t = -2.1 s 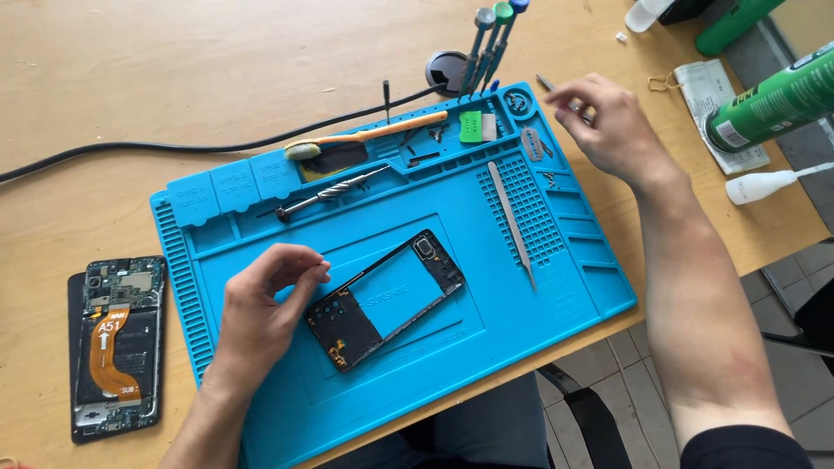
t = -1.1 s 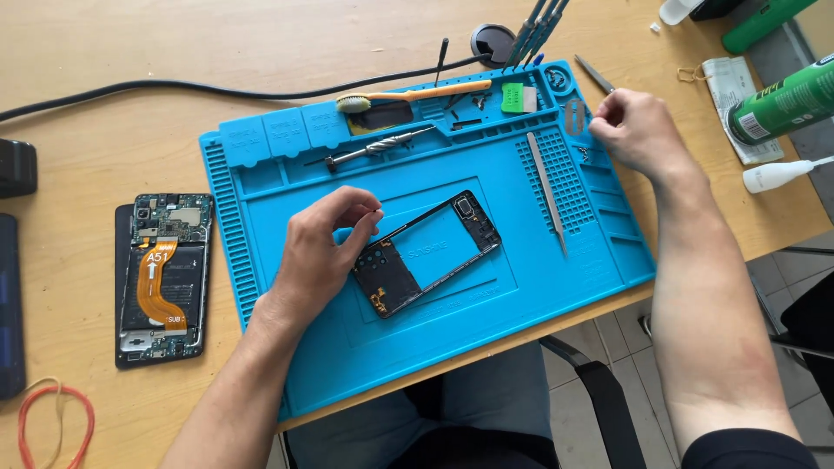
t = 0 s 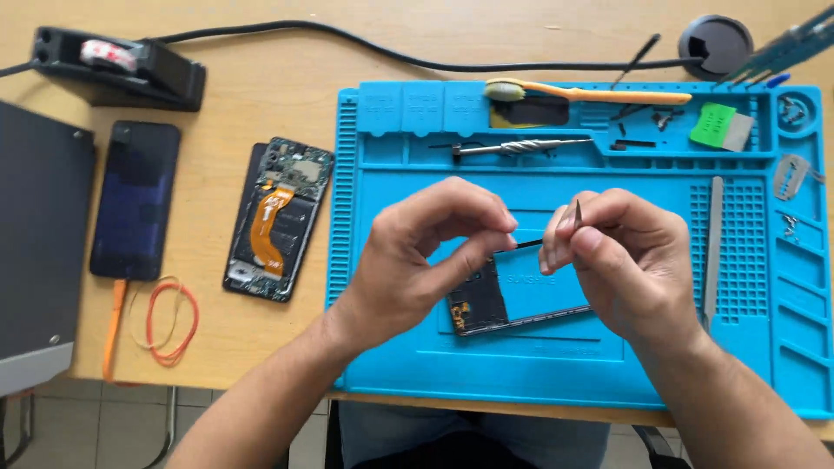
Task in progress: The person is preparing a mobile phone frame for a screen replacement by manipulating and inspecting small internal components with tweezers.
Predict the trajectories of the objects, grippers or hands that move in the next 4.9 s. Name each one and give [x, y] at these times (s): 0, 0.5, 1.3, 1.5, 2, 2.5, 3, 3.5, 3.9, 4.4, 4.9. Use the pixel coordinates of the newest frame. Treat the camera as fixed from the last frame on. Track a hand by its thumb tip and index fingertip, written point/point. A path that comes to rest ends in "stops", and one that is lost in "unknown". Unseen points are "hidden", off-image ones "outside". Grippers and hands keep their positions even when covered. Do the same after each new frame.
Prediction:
small pointed scalpel blade: [577, 216] [593, 214] [550, 263] [545, 262] [536, 275] [540, 281] [533, 278] stops
left hand: [502, 238]/[507, 228] [504, 233]/[511, 213] [506, 273]/[515, 251] [504, 269]/[509, 249] [508, 281]/[514, 257] [505, 277]/[519, 253] stops
right hand: [577, 235]/[568, 233] [588, 224]/[578, 220] [565, 271]/[568, 251] [560, 269]/[557, 249] [548, 276]/[549, 264] [557, 285]/[557, 270] [548, 283]/[549, 268] stops

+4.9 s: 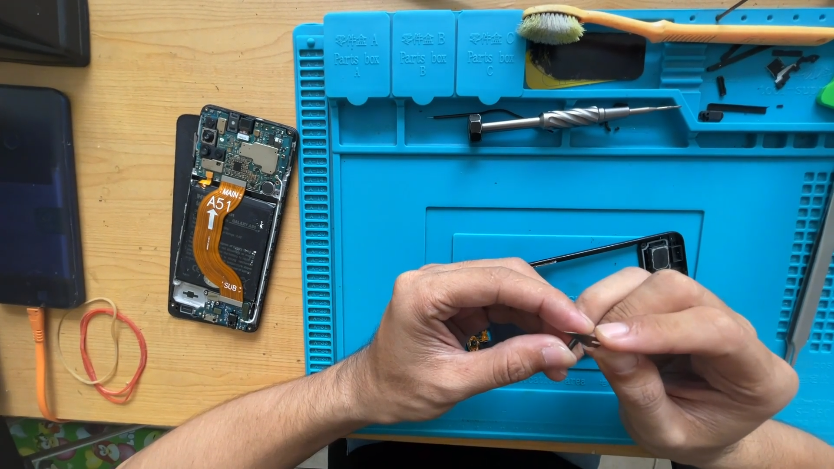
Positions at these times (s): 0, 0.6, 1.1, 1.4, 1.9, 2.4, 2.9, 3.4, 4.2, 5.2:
right hand: [609, 345]/[611, 330] [601, 340]/[603, 329] [609, 343]/[614, 329] [605, 344]/[609, 327] [597, 341]/[602, 327] [604, 340]/[609, 329] [605, 347]/[611, 332] [610, 353]/[617, 339] [596, 348]/[599, 332] [593, 352]/[596, 335]

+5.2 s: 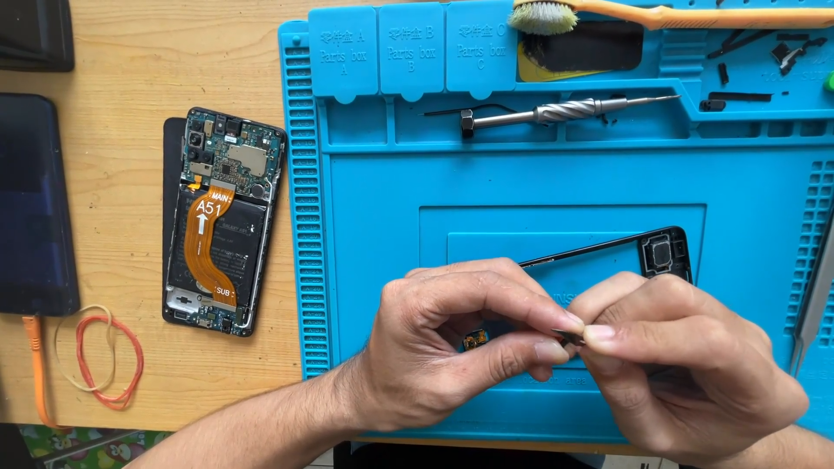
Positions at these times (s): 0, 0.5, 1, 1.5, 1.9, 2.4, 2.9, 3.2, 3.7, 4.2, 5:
small pointed scalpel blade: [572, 337] [579, 343] [562, 338] [576, 341] [563, 337] [576, 344] [605, 337] [690, 385] outside outside outside
tiny black phone side button: [563, 343] [568, 348] [568, 347] [567, 346] [568, 348] [569, 349] [567, 345] [523, 436] outside outside outside
left hand: [559, 357]/[569, 328] [562, 363]/[572, 333] [559, 357]/[570, 328] [560, 361]/[572, 329] [559, 355]/[571, 327] [562, 363]/[574, 331] [555, 356]/[572, 333] [573, 331]/[566, 335] outside outside outside
right hand: [590, 353]/[592, 336] [602, 353]/[606, 337] [582, 353]/[588, 337] [598, 352]/[604, 336] [596, 355]/[598, 336] [599, 359]/[603, 340] [624, 343]/[637, 329] [685, 352]/[700, 341] outside outside outside

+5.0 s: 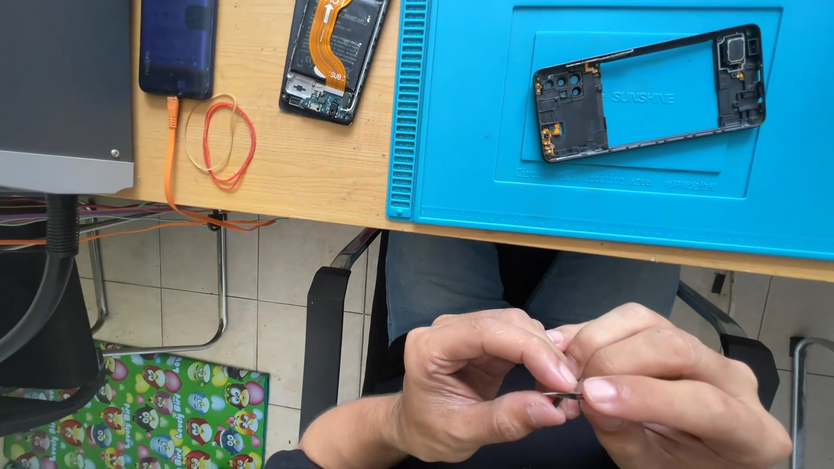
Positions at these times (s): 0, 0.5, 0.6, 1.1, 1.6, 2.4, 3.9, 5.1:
small pointed scalpel blade: [568, 395] [559, 388] [576, 389] [588, 393] [583, 393] [594, 379] hidden hidden
tiny black phone side button: [558, 400] [561, 383] [564, 393] [574, 396] [575, 396] [578, 393] hidden [465, 135]
left hand: [564, 413]/[559, 376] [566, 400]/[562, 370] [571, 402]/[563, 369] [585, 408]/[579, 372] [581, 406]/[576, 372] [585, 403]/[573, 372] [456, 197]/[464, 181] [452, 122]/[459, 121]
right hand: [590, 413]/[588, 387] [578, 402]/[577, 375] [588, 404]/[591, 377] [605, 407]/[614, 386] [602, 411]/[603, 387] [604, 399]/[602, 379] [631, 237]/[634, 240] [621, 188]/[627, 188]

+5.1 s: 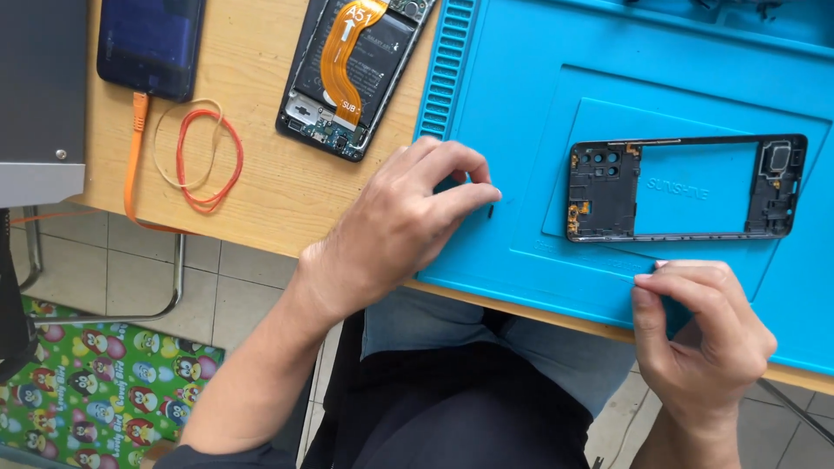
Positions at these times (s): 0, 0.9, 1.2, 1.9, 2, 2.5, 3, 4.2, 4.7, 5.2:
tiny black phone side button: [491, 211] [485, 201] [484, 200] [484, 196] [485, 196] [484, 193] [487, 195] stops
left hand: [478, 193]/[487, 194] [436, 220]/[481, 214] [439, 219]/[481, 211] [448, 218]/[478, 208] [446, 216]/[477, 209] [461, 216]/[478, 206] [465, 217]/[481, 206] stops
right hand: [640, 281]/[645, 283] [527, 209]/[529, 216] [523, 209]/[525, 215] [519, 215]/[520, 214] [517, 216]/[520, 214] [516, 221]/[522, 220] [519, 217]/[522, 216] [510, 211]/[512, 210] stops

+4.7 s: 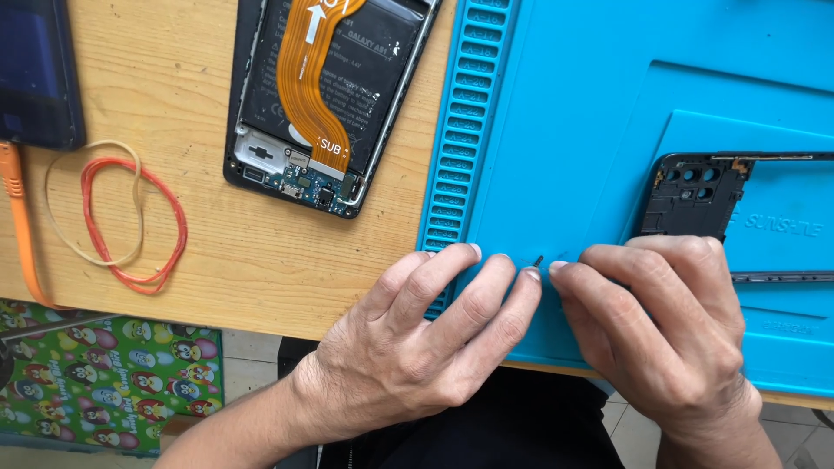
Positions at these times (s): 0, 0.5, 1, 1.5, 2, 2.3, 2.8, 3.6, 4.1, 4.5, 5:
small pointed scalpel blade: [545, 268] [546, 268] [546, 267] [545, 267] [545, 268] [546, 265] [545, 265] [545, 266] [556, 256] [572, 224] [572, 224]
left hand: [512, 306]/[530, 280] [515, 304]/[530, 280] [514, 304]/[529, 278] [517, 300]/[531, 279] [518, 301]/[531, 276] [518, 303]/[533, 278] [520, 302]/[532, 276] [519, 303]/[534, 277] [514, 302]/[536, 276] [490, 302]/[527, 280] [575, 457]/[579, 422]
right hand: [558, 274]/[563, 268] [558, 276]/[562, 268] [559, 273]/[563, 266] [559, 276]/[562, 270] [556, 275]/[564, 268] [557, 275]/[565, 266] [559, 271]/[566, 266] [560, 269]/[567, 265] [574, 260]/[582, 262] [571, 258]/[575, 257] [599, 407]/[617, 389]

